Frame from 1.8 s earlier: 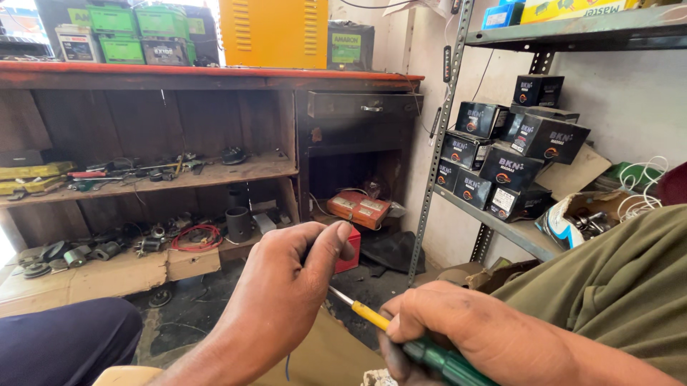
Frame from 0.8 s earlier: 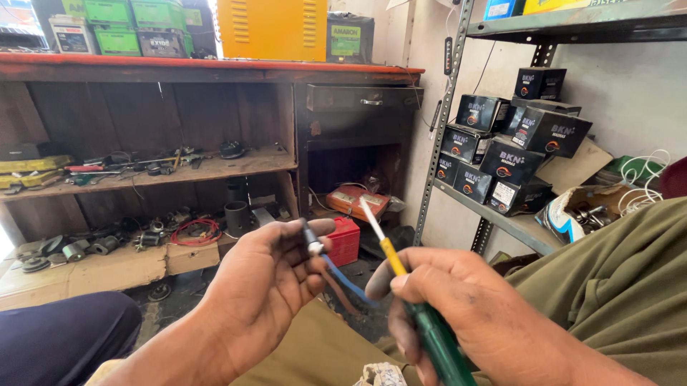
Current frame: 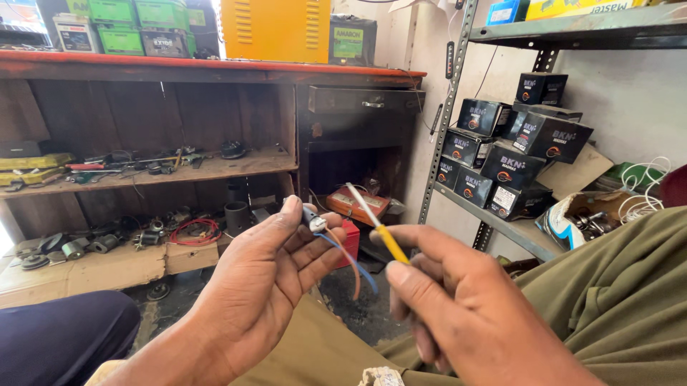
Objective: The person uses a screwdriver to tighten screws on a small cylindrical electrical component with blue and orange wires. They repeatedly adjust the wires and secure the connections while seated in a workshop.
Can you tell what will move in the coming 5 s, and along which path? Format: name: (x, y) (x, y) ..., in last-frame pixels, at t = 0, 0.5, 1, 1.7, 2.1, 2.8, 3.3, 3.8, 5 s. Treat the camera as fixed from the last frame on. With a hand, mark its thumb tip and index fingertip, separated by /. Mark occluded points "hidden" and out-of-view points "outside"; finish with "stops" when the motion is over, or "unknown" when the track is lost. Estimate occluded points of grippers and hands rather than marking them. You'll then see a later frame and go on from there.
green and yellow screwdriver: (404, 262) (395, 273) (395, 270) (395, 278) (393, 278) (351, 246) (380, 268) (432, 282) (428, 283)
black cylindrical switch with blue wire: (312, 220) (302, 221) (313, 218) (319, 214) (319, 214) (321, 216) (321, 219) (334, 222) (365, 245)
small white plastic cap: (318, 225) (303, 231) (312, 227) (318, 224) (317, 226) hidden hidden (339, 231) hidden
orange wire with metal terminal: (353, 268) (296, 280) (295, 278) (293, 275) (298, 279) (322, 279) (323, 279) (348, 275) (385, 323)
left hand: (286, 201)/(315, 215) (293, 192)/(304, 182) (294, 222)/(307, 200) (303, 211)/(320, 186) (298, 206)/(324, 182) (312, 222)/(321, 187) (314, 226)/(323, 194) (321, 219)/(334, 198) (361, 253)/(369, 220)
right hand: (397, 281)/(385, 255) (385, 286)/(376, 230) (384, 286)/(373, 233) (382, 295)/(365, 240) (383, 295)/(364, 242) (381, 297)/(362, 246) (390, 276)/(366, 254) (411, 265)/(419, 281) (388, 285)/(387, 275)

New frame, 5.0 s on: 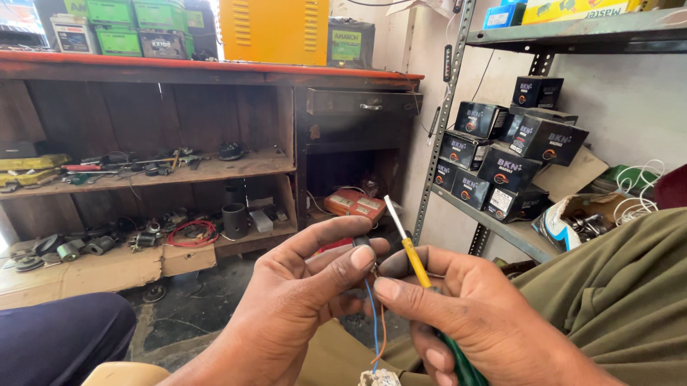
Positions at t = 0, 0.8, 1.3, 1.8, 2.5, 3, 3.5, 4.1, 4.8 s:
green and yellow screwdriver: (426, 285) (445, 272) (442, 272) (444, 264) (432, 284) (437, 285) (440, 281) (439, 285) (431, 286)
black cylindrical switch with blue wire: (363, 247) (366, 220) (370, 226) (376, 220) (374, 220) (366, 223) (364, 227) (360, 228) (353, 223)
small white plastic cap: hidden (378, 242) (385, 249) (388, 244) (388, 246) (385, 245) (386, 246) (384, 247) (382, 262)
orange wire with metal terminal: (383, 325) (392, 311) (407, 322) (420, 318) (409, 313) (417, 310) (458, 308) (452, 301) (423, 299)
left hand: (359, 255)/(367, 222) (357, 241)/(344, 187) (367, 251)/(360, 188) (374, 265)/(362, 180) (377, 255)/(363, 172) (366, 257)/(346, 188) (367, 260)/(345, 200) (354, 245)/(345, 205) (345, 227)/(341, 199)
right hand: (386, 286)/(385, 277) (394, 273)/(400, 253) (398, 268)/(390, 260) (402, 251)/(391, 272) (411, 248)/(386, 289) (406, 250)/(392, 289) (407, 252)/(397, 289) (408, 246)/(395, 293) (409, 256)/(391, 297)

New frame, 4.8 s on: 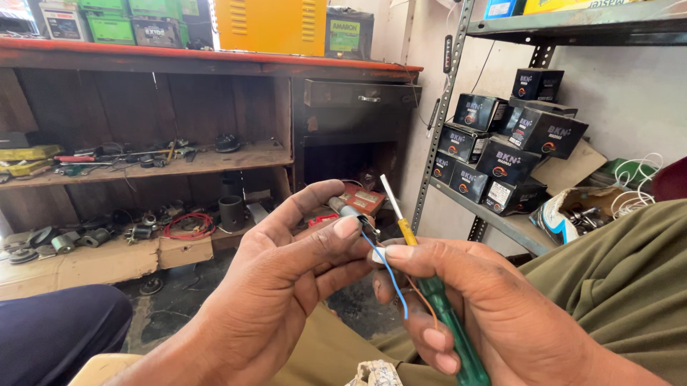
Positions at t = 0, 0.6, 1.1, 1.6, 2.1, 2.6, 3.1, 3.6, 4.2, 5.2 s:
green and yellow screwdriver: (428, 279) (436, 274) (446, 266) (438, 272) (444, 259) (437, 272) (433, 279) (446, 262) (459, 257) (461, 253)
black cylindrical switch with blue wire: (350, 216) (331, 216) (318, 213) (331, 213) (337, 224) (342, 236) (345, 253) (355, 235) (373, 246) (340, 236)
small white plastic cap: (379, 255) (397, 249) (433, 240) (397, 249) (380, 241) (369, 267) (343, 303) (323, 281) hidden hidden
orange wire with metal terminal: (420, 292) (373, 233) (379, 190) (385, 170) (390, 174) (372, 161) (364, 169) (388, 213) (445, 219) (440, 220)
left hand: (342, 220)/(339, 192) (318, 229)/(325, 202) (321, 214)/(314, 202) (319, 222)/(318, 212) (317, 215)/(345, 222) (317, 214)/(364, 240) (323, 233)/(377, 253) (332, 217)/(349, 244) (352, 236)/(379, 241) (322, 213)/(355, 232)
right hand: (406, 248)/(388, 289) (421, 241)/(399, 270) (454, 227)/(421, 258) (415, 243)/(397, 276) (397, 256)/(383, 243) (375, 288)/(378, 256) (376, 294)/(371, 259) (395, 256)/(394, 242) (407, 256)/(401, 238) (391, 251)/(391, 223)

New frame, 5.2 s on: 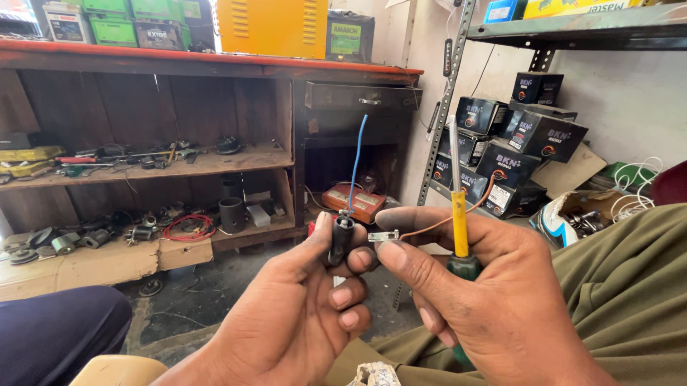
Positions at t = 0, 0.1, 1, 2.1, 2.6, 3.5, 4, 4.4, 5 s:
green and yellow screwdriver: (462, 255) (463, 255) (392, 331) (464, 282) (461, 277) (425, 297) (408, 324) (395, 331) (418, 305)
black cylindrical switch with blue wire: (340, 238) (339, 240) (345, 255) (350, 252) (359, 257) (363, 272) (363, 279) (365, 281) (371, 261)
orange wire with metal terminal: (440, 223) (443, 224) hidden (303, 355) (305, 359) (320, 371) (320, 368) (321, 366) (321, 361)
left hand: (322, 215)/(355, 234) (323, 216)/(357, 233) (327, 226)/(364, 254) (334, 211)/(359, 268) (341, 218)/(361, 275) (349, 231)/(358, 294) (357, 240)/(362, 305) (355, 237)/(366, 303) (355, 221)/(348, 284)
right hand: (391, 253)/(391, 226) (391, 255)/(394, 226) (352, 330)/(337, 289) (399, 252)/(385, 214) (390, 271)/(396, 237) (394, 292)/(393, 259) (388, 310)/(380, 248) (385, 312)/(382, 258) (395, 298)/(411, 230)

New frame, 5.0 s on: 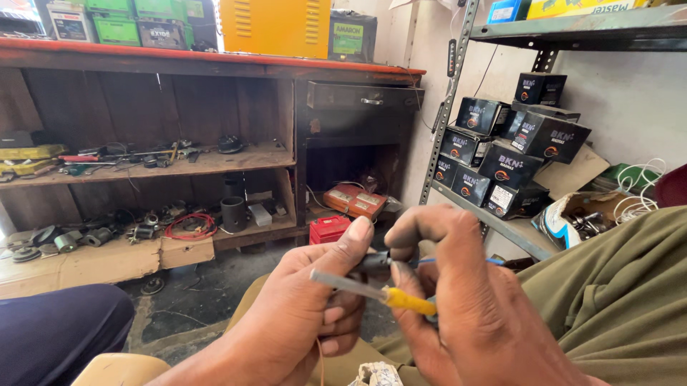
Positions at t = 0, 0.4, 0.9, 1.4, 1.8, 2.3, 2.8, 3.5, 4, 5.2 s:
green and yellow screwdriver: (419, 306) (433, 286) (461, 266) (473, 253) (474, 253) (475, 253) (480, 249) (493, 246) (494, 246) (364, 377)
black cylindrical switch with blue wire: (371, 262) (376, 254) (365, 239) (362, 236) (358, 237) (354, 237) (345, 232) (341, 237) (332, 243) (352, 268)
orange wire with metal terminal: (321, 361) (321, 362) (311, 356) (309, 354) (308, 353) (302, 349) (289, 340) (290, 334) (288, 341) (321, 339)
thin metal plunger pin with white sleeve: hidden hidden (395, 240) (397, 234) (398, 236) (397, 236) (395, 233) (400, 222) (401, 222) (346, 328)
left hand: (356, 221)/(349, 284) (362, 231)/(367, 257) (349, 218)/(341, 262) (344, 216)/(345, 256) (340, 218)/(335, 264) (335, 220)/(344, 264) (328, 216)/(350, 253) (326, 224)/(348, 255) (320, 226)/(339, 256) (339, 258)/(335, 302)
right hand: (396, 298)/(412, 231) (406, 279)/(425, 215) (417, 249)/(440, 205) (423, 241)/(444, 199) (426, 241)/(446, 199) (426, 242)/(445, 200) (431, 237)/(452, 195) (440, 231)/(464, 185) (443, 231)/(466, 185) (348, 332)/(357, 295)

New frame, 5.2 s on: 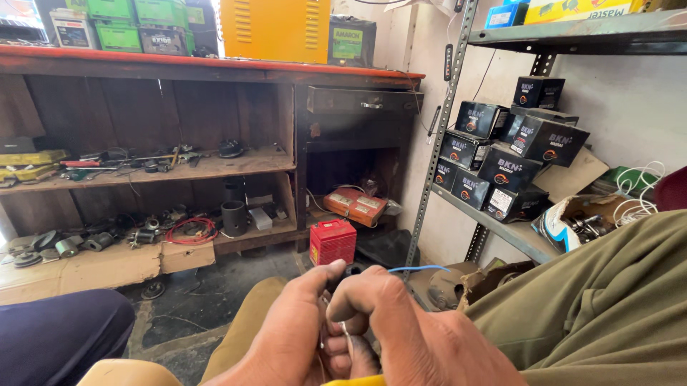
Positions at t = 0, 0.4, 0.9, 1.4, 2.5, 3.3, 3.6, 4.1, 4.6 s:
green and yellow screwdriver: (365, 382) (363, 382) (430, 293) (443, 289) (449, 298) (481, 267) (480, 255) (477, 261) (476, 261)
black cylindrical switch with blue wire: (352, 272) (353, 269) (343, 233) (346, 237) (355, 243) (369, 232) (360, 231) (366, 231) (371, 243)
orange wire with metal terminal: (322, 343) (314, 353) (300, 371) hidden hidden hidden hidden hidden hidden
left hand: (339, 262)/(335, 307) (344, 255)/(342, 304) (328, 213)/(338, 253) (331, 213)/(346, 255) (337, 218)/(340, 259) (352, 217)/(364, 243) (336, 216)/(337, 252) (347, 212)/(348, 253) (360, 230)/(374, 245)
right hand: (349, 336)/(358, 299) (336, 339)/(342, 310) (404, 287)/(396, 220) (410, 282)/(405, 243) (403, 270)/(408, 244) (412, 253)/(413, 242) (417, 241)/(409, 235) (405, 253)/(403, 233) (409, 264)/(414, 253)

